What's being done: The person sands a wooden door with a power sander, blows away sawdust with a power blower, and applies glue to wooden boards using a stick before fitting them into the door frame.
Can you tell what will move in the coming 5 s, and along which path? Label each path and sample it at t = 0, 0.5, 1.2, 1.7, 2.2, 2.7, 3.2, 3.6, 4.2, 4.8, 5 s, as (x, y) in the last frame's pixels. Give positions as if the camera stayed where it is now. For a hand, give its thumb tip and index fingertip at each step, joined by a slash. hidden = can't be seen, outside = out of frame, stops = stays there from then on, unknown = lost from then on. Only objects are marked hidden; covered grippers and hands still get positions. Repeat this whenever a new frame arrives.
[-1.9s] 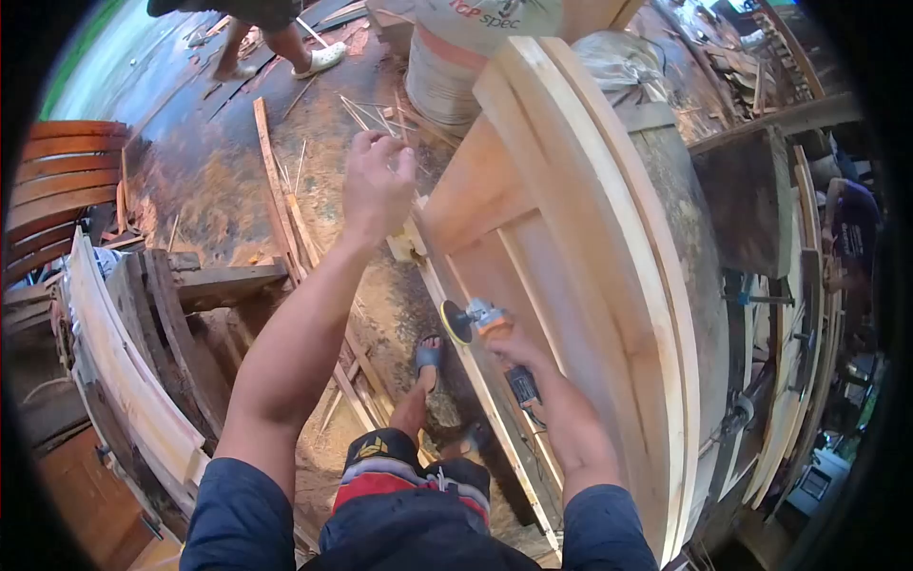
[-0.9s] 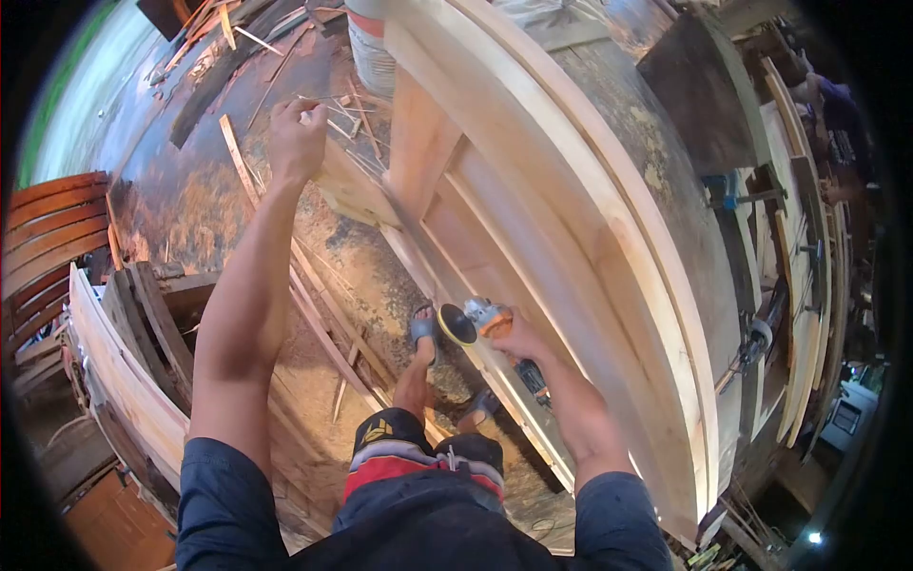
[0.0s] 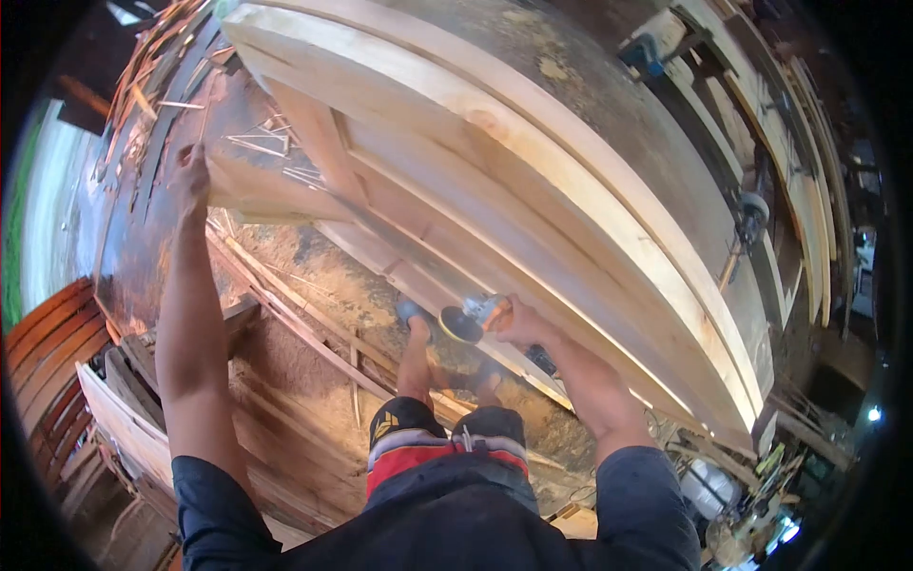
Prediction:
orange and grey power disc sander: (495, 317) (533, 346) (560, 361) (530, 331) (556, 377) (583, 401) (601, 407) (620, 422) (647, 441) (641, 429) (644, 432)
partly assembled wooden door frame with panels: (414, 271) (441, 289) (510, 334) stops
left hand: (198, 142)/(194, 145) (199, 148)/(185, 152) (486, 412)/(481, 408) (510, 463)/(502, 456) (564, 427)/(545, 413) (588, 429)/(564, 416) (588, 431)/(583, 419) (593, 443)/(595, 432) (587, 448)/(597, 432) (611, 454)/(617, 440) (611, 455)/(619, 441)
right hand: (497, 337)/(506, 298) (533, 367)/(544, 328) (558, 373)/(563, 348) (526, 344)/(524, 333) (553, 392)/(548, 372) (580, 415)/(577, 399) (600, 420)/(596, 405) (619, 435)/(615, 421) (646, 451)/(645, 436) (639, 440)/(635, 426) (642, 443)/(638, 429)

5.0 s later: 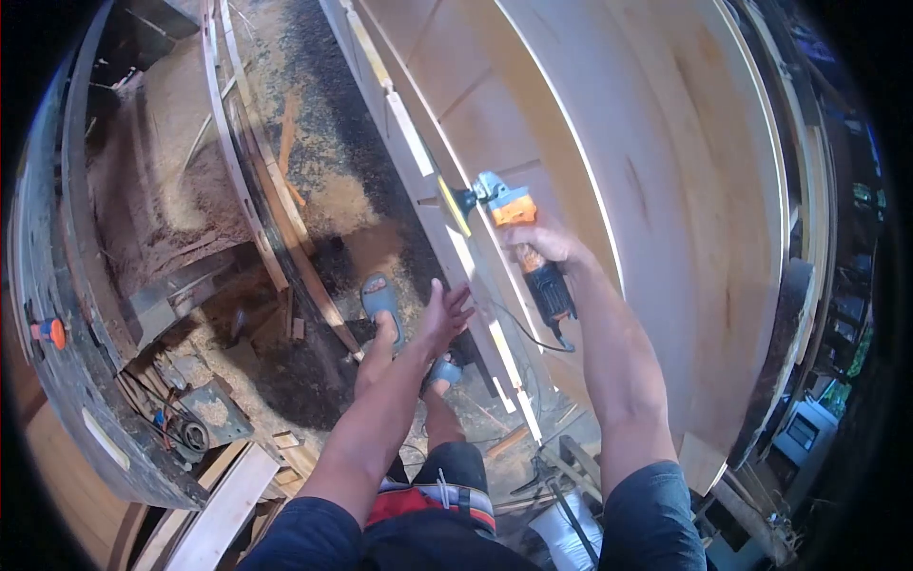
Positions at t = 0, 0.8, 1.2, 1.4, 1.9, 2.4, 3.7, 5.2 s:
orange and grey power disc sander: (515, 217) (548, 333) (562, 373) (569, 391) (576, 429) (574, 476) (611, 549) outside
partly assembled wooden door frame with panels: (414, 168) (414, 168) (421, 209) (418, 196) (408, 183) (408, 206) (374, 124) (374, 124)
left hand: (436, 278)/(464, 284) (443, 286)/(462, 288) (489, 306)/(470, 286) (497, 318)/(474, 285) (496, 317)/(476, 288) (494, 323)/(470, 297) outside unknown
right hand: (507, 239)/(504, 214) (547, 361)/(559, 322) (559, 397)/(566, 361) (566, 416)/(572, 384) (574, 449)/(584, 418) (571, 491)/(580, 472) (637, 539)/(629, 534) outside

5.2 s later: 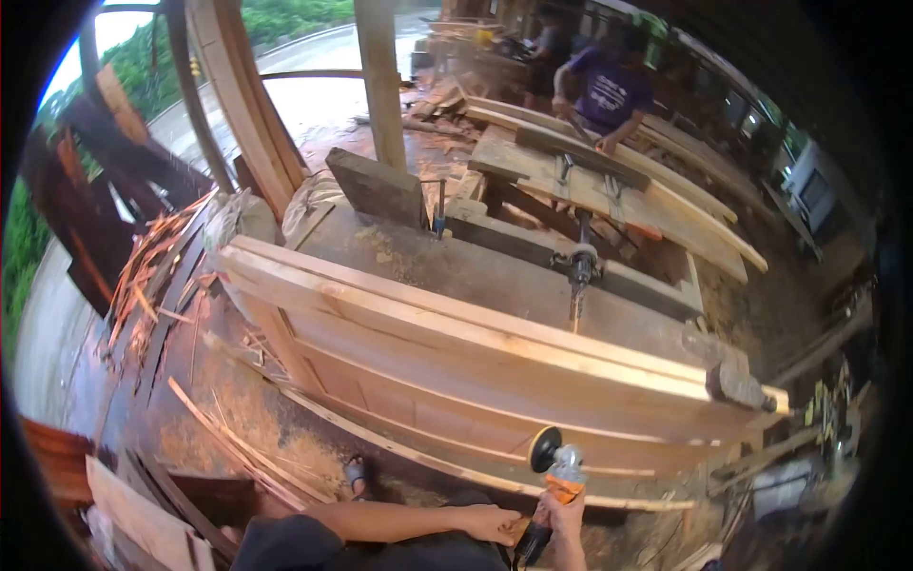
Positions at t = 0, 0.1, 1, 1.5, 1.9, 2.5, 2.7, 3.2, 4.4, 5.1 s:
orange and grey power disc sander: (559, 488) (540, 495) (414, 485) (323, 439) (305, 414) (295, 396) (296, 398) (317, 416) (328, 418) (369, 439)
partly assembled wooden door frame with panels: (428, 464) (428, 464) (428, 464) (279, 369) (276, 349) (278, 346) (281, 347) (313, 368) (330, 382) (413, 430)
left hand: (510, 545)/(513, 527) (476, 551)/(488, 529) (350, 517)/(376, 497) (233, 338)/(226, 327) (251, 314)/(246, 303) (256, 307)/(253, 297) (256, 307)/(253, 297) (255, 310)/(253, 301) (262, 306)/(259, 297) (264, 307)/(260, 301)
right hand: (545, 496)/(562, 481) (523, 496)/(538, 490) (399, 483)/(405, 482) (313, 445)/(332, 438) (301, 422)/(314, 415) (293, 405)/(304, 393) (295, 406)/(306, 396) (314, 422)/(326, 417) (323, 425)/(338, 420) (362, 444)/(378, 441)

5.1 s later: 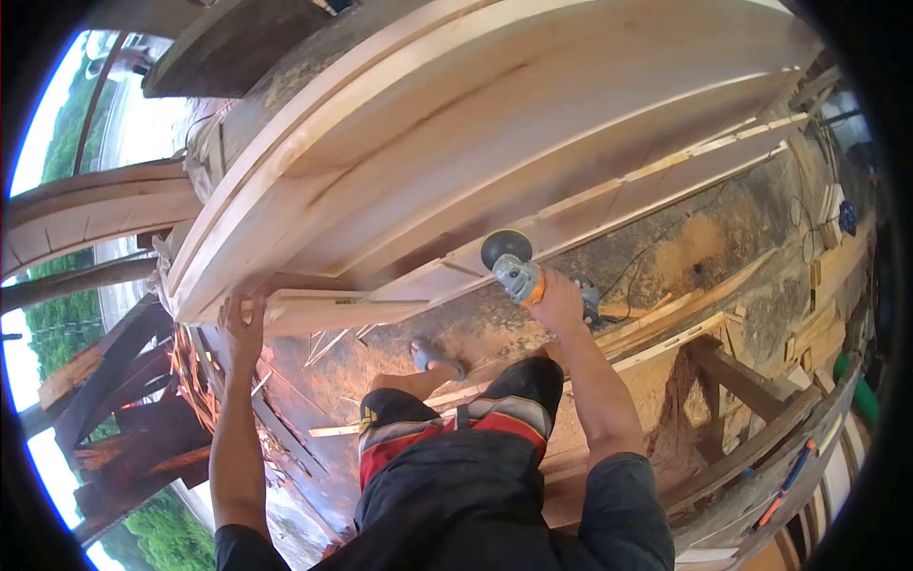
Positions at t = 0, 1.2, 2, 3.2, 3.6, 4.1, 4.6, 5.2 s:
orange and grey power disc sander: (529, 284) (631, 259) (674, 226) (717, 197) (759, 181) (769, 172) (781, 169) (807, 158)
partly assembled wooden door frame with panels: (571, 221) (636, 176) stops
left hand: (259, 299)/(249, 299) (268, 294)/(243, 279) (280, 285)/(263, 276) (683, 21)/outside (708, 28)/outside (704, 20)/outside unknown
right hand: (528, 297)/(540, 276) (627, 268)/(637, 253) (672, 232)/(678, 214) (718, 211)/(722, 199) (760, 189)/(762, 181) (769, 181)/(772, 177) (783, 176)/(783, 173) (807, 161)/(808, 161)

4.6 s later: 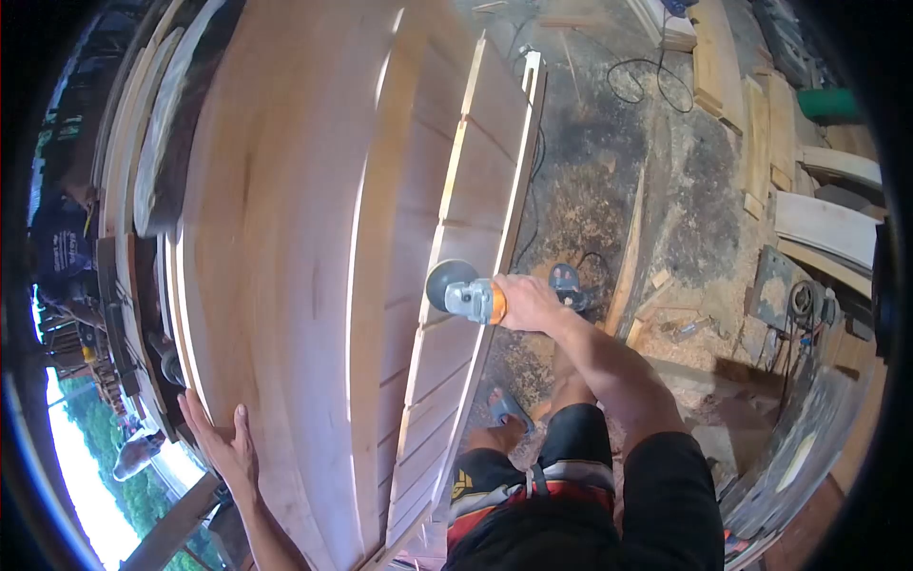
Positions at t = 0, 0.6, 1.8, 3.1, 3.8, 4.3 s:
orange and grey power disc sander: (489, 300) (526, 166) (536, 59) (699, 39) (734, 28) (779, 39)
left hand: (235, 414)/(189, 395) (234, 391)/(184, 374) (230, 262)/(170, 259) (700, 105)/(711, 44) (758, 6)/(727, 7) (773, 14)/(755, 8)
right hand: (498, 310)/(501, 289) (529, 174)/(536, 152) (546, 64)/(543, 50) (669, 41)/(672, 51) (730, 14)/(724, 17) (752, 25)/(755, 45)

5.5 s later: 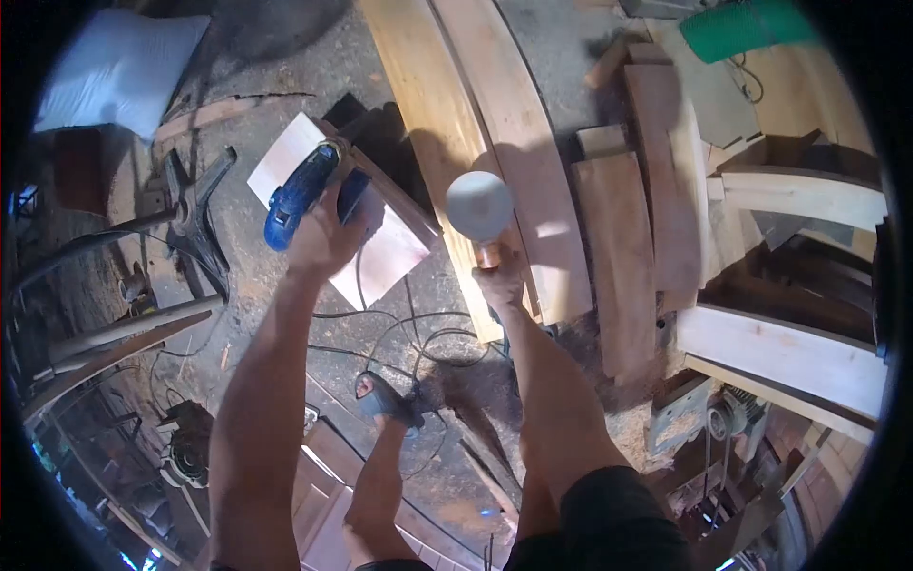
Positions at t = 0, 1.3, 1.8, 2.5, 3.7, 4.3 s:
orange and grey power disc sander: (486, 246) (496, 266) stops
blue power blower with black nozzle: (307, 193) outside outside outside outside outside

